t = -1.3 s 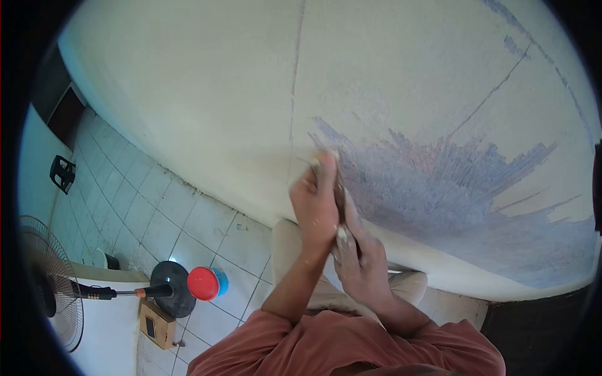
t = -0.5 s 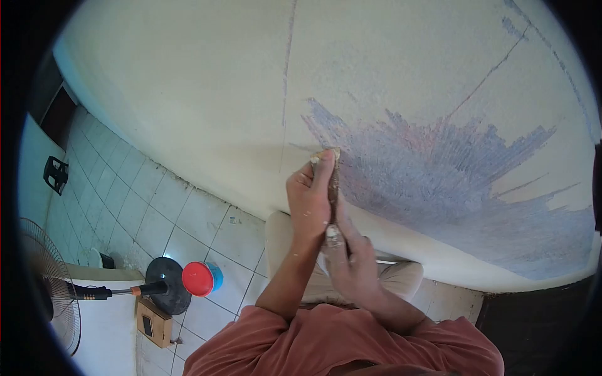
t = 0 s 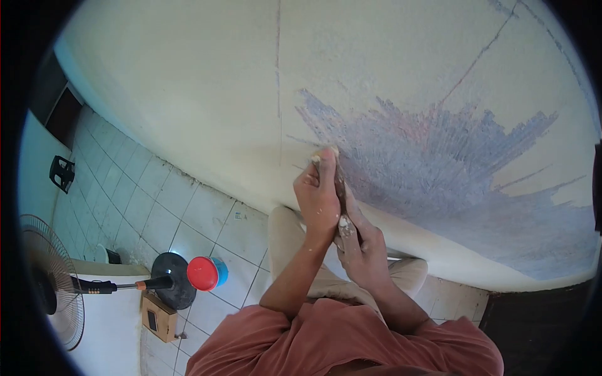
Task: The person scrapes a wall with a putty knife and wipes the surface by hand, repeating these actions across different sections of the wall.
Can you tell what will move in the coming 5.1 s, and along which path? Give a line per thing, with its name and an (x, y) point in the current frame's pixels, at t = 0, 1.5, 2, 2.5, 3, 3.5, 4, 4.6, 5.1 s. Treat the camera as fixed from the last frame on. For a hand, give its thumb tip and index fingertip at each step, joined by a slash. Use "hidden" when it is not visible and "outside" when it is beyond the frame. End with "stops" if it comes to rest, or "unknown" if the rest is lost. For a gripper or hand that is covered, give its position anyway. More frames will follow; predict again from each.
paint-stained putty knife: (343, 207) (373, 222) (390, 232) (388, 235) (350, 215) (345, 214) (337, 209) (329, 205) (332, 205)
left hand: (324, 147)/(339, 166) (323, 148)/(319, 182) (324, 148)/(320, 179) (345, 176)/(346, 187) (330, 172)/(346, 184) (323, 165)/(336, 181) (315, 161)/(329, 175) (316, 166)/(327, 184) (311, 167)/(328, 183)
right hand: (340, 216)/(342, 182) (377, 240)/(375, 210) (391, 249)/(390, 222) (393, 253)/(389, 225) (356, 232)/(354, 203) (348, 229)/(349, 195) (338, 223)/(340, 191) (334, 223)/(337, 192) (341, 222)/(341, 194)

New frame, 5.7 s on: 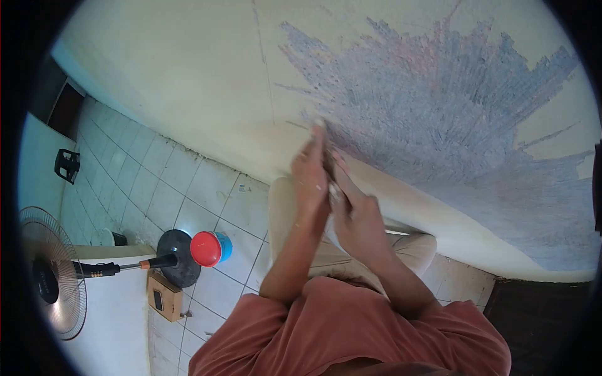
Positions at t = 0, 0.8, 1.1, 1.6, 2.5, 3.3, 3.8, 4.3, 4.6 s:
paint-stained putty knife: (332, 179) (358, 188) (359, 193) (355, 190) (334, 182) (348, 185) (373, 188) (357, 181) (339, 172)
left hand: (317, 129)/(330, 154) (342, 138)/(356, 159) (337, 140)/(351, 161) (331, 139)/(347, 160) (318, 144)/(337, 163) (336, 148)/(355, 167) (349, 139)/(364, 163) (344, 137)/(356, 162) (322, 129)/(342, 148)
right hand: (334, 189)/(336, 157) (361, 204)/(363, 170) (363, 204)/(365, 173) (362, 204)/(359, 174) (347, 199)/(345, 173) (360, 206)/(361, 176) (380, 209)/(381, 174) (361, 197)/(364, 161) (346, 194)/(345, 158)

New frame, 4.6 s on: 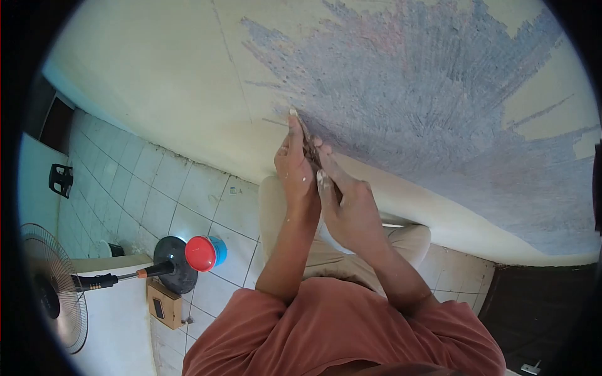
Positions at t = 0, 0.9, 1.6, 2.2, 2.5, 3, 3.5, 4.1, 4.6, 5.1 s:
paint-stained putty knife: (317, 165) (321, 170) (320, 177) (418, 232) (421, 233) (432, 232) (444, 234) (417, 234) (372, 221) (370, 222)
left hand: (298, 122)/(319, 141) (296, 119)/(312, 143) (299, 119)/(313, 147) (368, 165)/(379, 138) (380, 153)/(386, 122) (389, 181)/(409, 160) (422, 192)/(447, 164) (402, 190)/(417, 187) (344, 175)/(360, 185) (344, 171)/(359, 182)
right hand: (326, 188)/(323, 151) (317, 185)/(317, 149) (328, 185)/(325, 148) (418, 244)/(418, 218) (421, 244)/(422, 219) (430, 246)/(432, 215) (440, 251)/(442, 220) (424, 243)/(408, 248) (382, 233)/(371, 218) (378, 229)/(367, 242)

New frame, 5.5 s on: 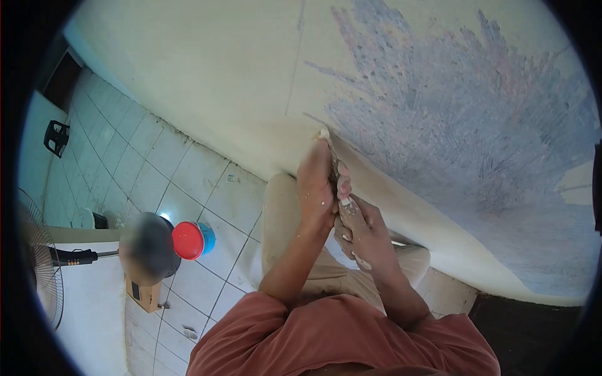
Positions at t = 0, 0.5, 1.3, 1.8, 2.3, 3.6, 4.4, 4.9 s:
paint-stained putty knife: (339, 190) (349, 197) (356, 204) (365, 209) (358, 203) (346, 199) (338, 191) (338, 193)
left hand: (319, 141)/(335, 156) (330, 146)/(347, 166) (335, 155)/(351, 161) (342, 153)/(358, 162) (336, 153)/(354, 173) (331, 144)/(346, 175) (321, 141)/(338, 173) (319, 139)/(334, 170)
right hand: (345, 200)/(333, 215) (353, 206)/(344, 220) (363, 229)/(351, 209) (372, 234)/(370, 204) (364, 225)/(359, 199) (348, 215)/(351, 194) (345, 206)/(343, 186) (340, 209)/(342, 194)

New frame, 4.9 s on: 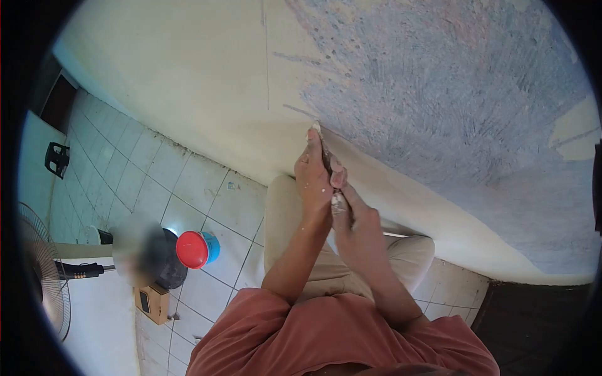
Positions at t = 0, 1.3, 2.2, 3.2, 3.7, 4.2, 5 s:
paint-stained putty knife: (334, 186) (311, 178) (311, 166) (337, 185) (341, 191) (347, 197) (350, 197)
left hand: (310, 133)/(329, 162) (289, 124)/(307, 156) (288, 124)/(310, 154) (312, 132)/(329, 162) (318, 135)/(332, 167) (318, 133)/(332, 165) (330, 142)/(344, 170)
right hand: (338, 202)/(339, 187) (313, 190)/(315, 167) (318, 180)/(318, 163) (344, 197)/(341, 181) (346, 198)/(344, 184) (351, 206)/(346, 192) (354, 207)/(348, 198)

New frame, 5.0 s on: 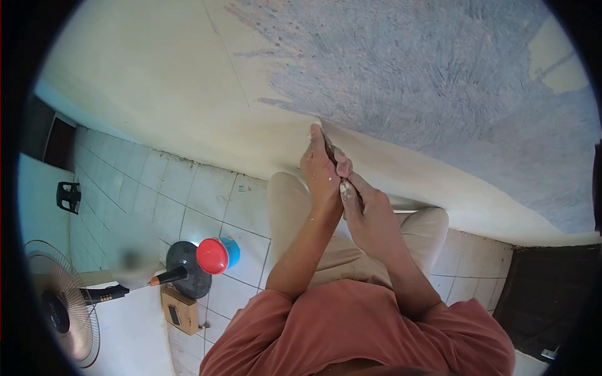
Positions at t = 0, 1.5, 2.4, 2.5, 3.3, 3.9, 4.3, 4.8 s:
paint-stained putty knife: (340, 177) (357, 182) (387, 214) (397, 221) (422, 217) (369, 176) (357, 172) (358, 163)
left hand: (312, 126)/(331, 151) (326, 132)/(346, 158) (281, 138)/(281, 139) (248, 130)/(235, 123) (380, 198)/(370, 163) (340, 137)/(359, 145) (329, 133)/(353, 143) (329, 131)/(353, 137)
right hand: (346, 186)/(341, 178) (364, 192)/(358, 179) (396, 233)/(384, 218) (404, 240)/(395, 223) (423, 236)/(416, 214) (375, 184)/(362, 186) (363, 184)/(357, 192) (365, 176)/(363, 187)

